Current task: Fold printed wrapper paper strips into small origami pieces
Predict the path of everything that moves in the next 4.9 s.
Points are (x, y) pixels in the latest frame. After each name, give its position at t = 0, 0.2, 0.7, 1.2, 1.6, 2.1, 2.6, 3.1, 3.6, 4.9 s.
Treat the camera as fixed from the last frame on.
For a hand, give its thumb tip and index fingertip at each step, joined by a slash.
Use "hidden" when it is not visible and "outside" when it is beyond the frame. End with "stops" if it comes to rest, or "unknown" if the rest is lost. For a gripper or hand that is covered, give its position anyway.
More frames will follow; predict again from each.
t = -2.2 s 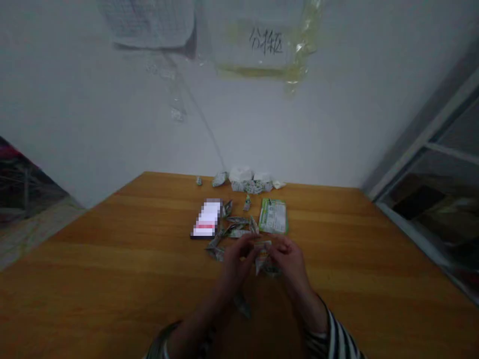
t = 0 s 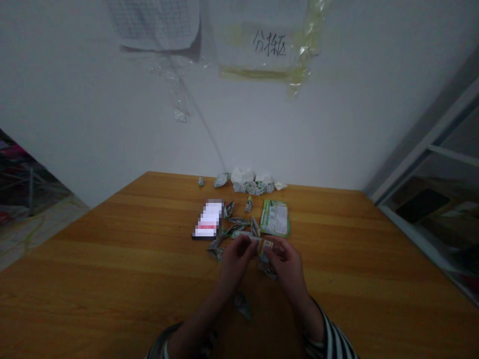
printed wrapper paper being folded into a boat: (261, 244) (259, 249) (260, 246) (262, 252) (264, 256) (264, 253) (265, 251) (263, 248) stops
left hand: (258, 243)/(255, 250) (255, 240)/(258, 248) (262, 252)/(262, 241) (258, 248)/(258, 236) (259, 248)/(259, 237) (260, 256)/(262, 244) (262, 263)/(263, 240) (260, 249)/(266, 241) (263, 253)/(264, 240) (257, 253)/(253, 237)
right hand: (264, 248)/(265, 240) (263, 249)/(261, 238) (265, 247)/(259, 238) (266, 252)/(261, 236) (267, 250)/(262, 240) (263, 263)/(260, 240) (269, 261)/(264, 237) (266, 255)/(260, 241) (269, 246)/(266, 248) (266, 258)/(262, 252)

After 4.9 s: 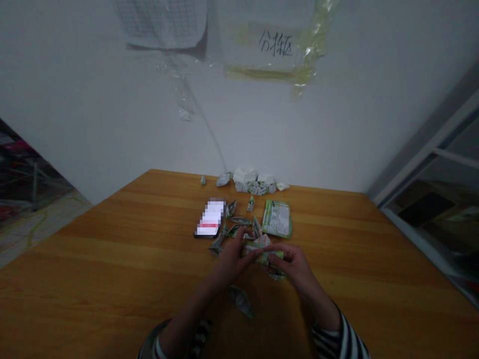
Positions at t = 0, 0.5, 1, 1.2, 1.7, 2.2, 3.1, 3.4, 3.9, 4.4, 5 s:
printed wrapper paper being folded into a boat: (263, 247) (263, 248) (263, 245) (262, 246) (262, 247) (268, 250) (271, 259) (273, 261) (262, 248) (262, 245) (264, 245)
left hand: (259, 252)/(255, 237) (262, 257)/(264, 240) (261, 255)/(262, 238) (260, 253)/(261, 239) (260, 255)/(261, 240) (261, 256)/(270, 252) (269, 259)/(277, 269) (274, 265)/(280, 265) (253, 255)/(264, 243) (259, 244)/(260, 231) (262, 247)/(265, 234)
right hand: (269, 257)/(265, 251) (269, 256)/(267, 245) (272, 252)/(268, 239) (272, 255)/(267, 240) (269, 253)/(267, 244) (273, 249)/(272, 252) (276, 245)/(275, 245) (275, 247)/(272, 243) (268, 255)/(261, 239) (270, 253)/(262, 252) (265, 251)/(272, 249)

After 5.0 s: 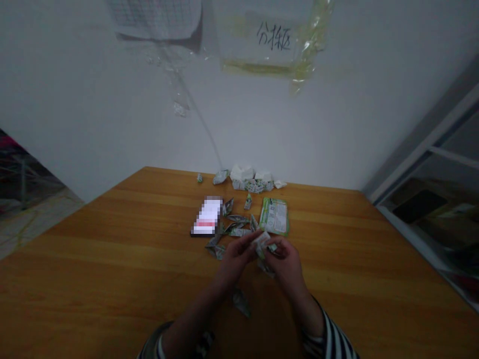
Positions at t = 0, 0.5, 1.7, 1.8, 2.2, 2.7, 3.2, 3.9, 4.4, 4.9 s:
printed wrapper paper being folded into a boat: (261, 243) (260, 245) (263, 246) (267, 247) (265, 255) (263, 258) (264, 250) (259, 257) (261, 249) (263, 249)
left hand: (259, 246)/(262, 233) (259, 249)/(261, 238) (256, 256)/(265, 238) (258, 256)/(267, 240) (263, 252)/(265, 242) (261, 248)/(261, 256) (260, 251)/(267, 246) (258, 259)/(260, 249) (255, 255)/(260, 244) (258, 251)/(262, 248)
right hand: (263, 249)/(269, 247) (268, 249)/(268, 246) (262, 247)/(262, 242) (263, 247)/(262, 244) (267, 246)/(264, 244) (267, 248)/(263, 256) (272, 248)/(266, 245) (269, 262)/(266, 255) (269, 257)/(265, 249) (271, 250)/(269, 252)

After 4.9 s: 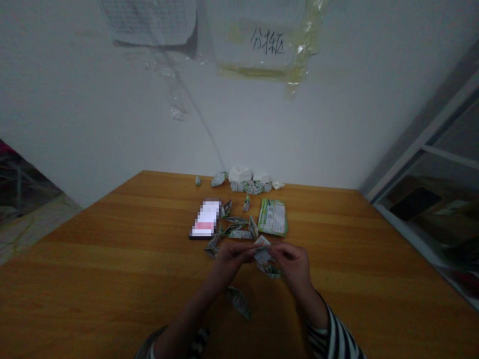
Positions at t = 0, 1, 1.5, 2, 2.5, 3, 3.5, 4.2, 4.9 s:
printed wrapper paper being folded into a boat: (262, 250) (258, 249) (256, 239) (250, 252) (257, 253) (259, 245) (263, 252) (260, 253) (255, 250)
left hand: (257, 253)/(261, 249) (255, 247)/(256, 234) (257, 247)/(258, 234) (249, 242)/(246, 228) (253, 244)/(258, 245) (257, 247)/(258, 251) (261, 256)/(265, 249) (263, 263)/(268, 249) (256, 248)/(251, 229)
right hand: (269, 251)/(268, 253) (264, 247)/(259, 243) (261, 255)/(258, 235) (262, 262)/(262, 230) (261, 251)/(263, 256) (265, 245)/(263, 250) (266, 248)/(268, 243) (262, 260)/(255, 239) (256, 256)/(259, 243)

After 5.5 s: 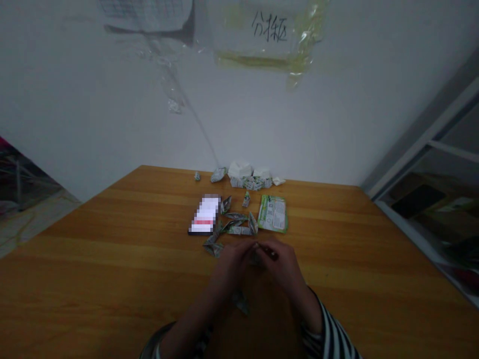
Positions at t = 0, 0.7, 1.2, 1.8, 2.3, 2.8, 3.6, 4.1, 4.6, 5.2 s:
left hand: (255, 249)/(262, 246) (243, 235)/(248, 239) (246, 243)/(251, 247) (245, 243)/(248, 248) (256, 253)/(256, 257) (261, 261)/(259, 253) (250, 253)/(256, 252) (251, 252)/(255, 255) (259, 251)/(255, 251) (259, 251)/(258, 239)
right hand: (260, 250)/(255, 247) (271, 239)/(271, 242) (259, 261)/(256, 248) (260, 255)/(257, 252) (261, 258)/(252, 259) (264, 255)/(264, 253) (273, 251)/(265, 250) (267, 252)/(266, 258) (267, 250)/(269, 254) (260, 251)/(256, 244)

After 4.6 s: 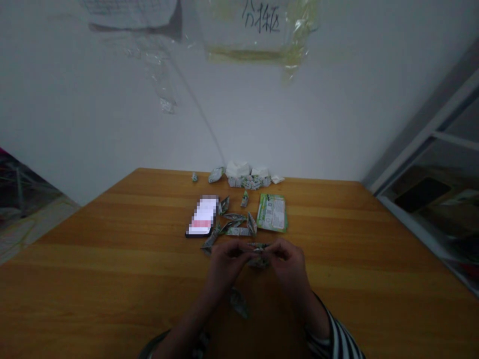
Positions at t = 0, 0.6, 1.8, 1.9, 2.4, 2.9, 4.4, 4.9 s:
small finished printed paper boat: (195, 177) hidden hidden hidden (261, 221) (257, 216) (260, 219) (245, 227)
left hand: (257, 254)/(253, 253) (258, 253)/(256, 240) unknown
right hand: (265, 252)/(268, 256) (259, 253)/(255, 246) (292, 238)/(286, 231) (291, 238)/(285, 231) (265, 231)/(260, 222) (263, 230)/(261, 231) (264, 233)/(262, 228) (248, 234)/(246, 231)

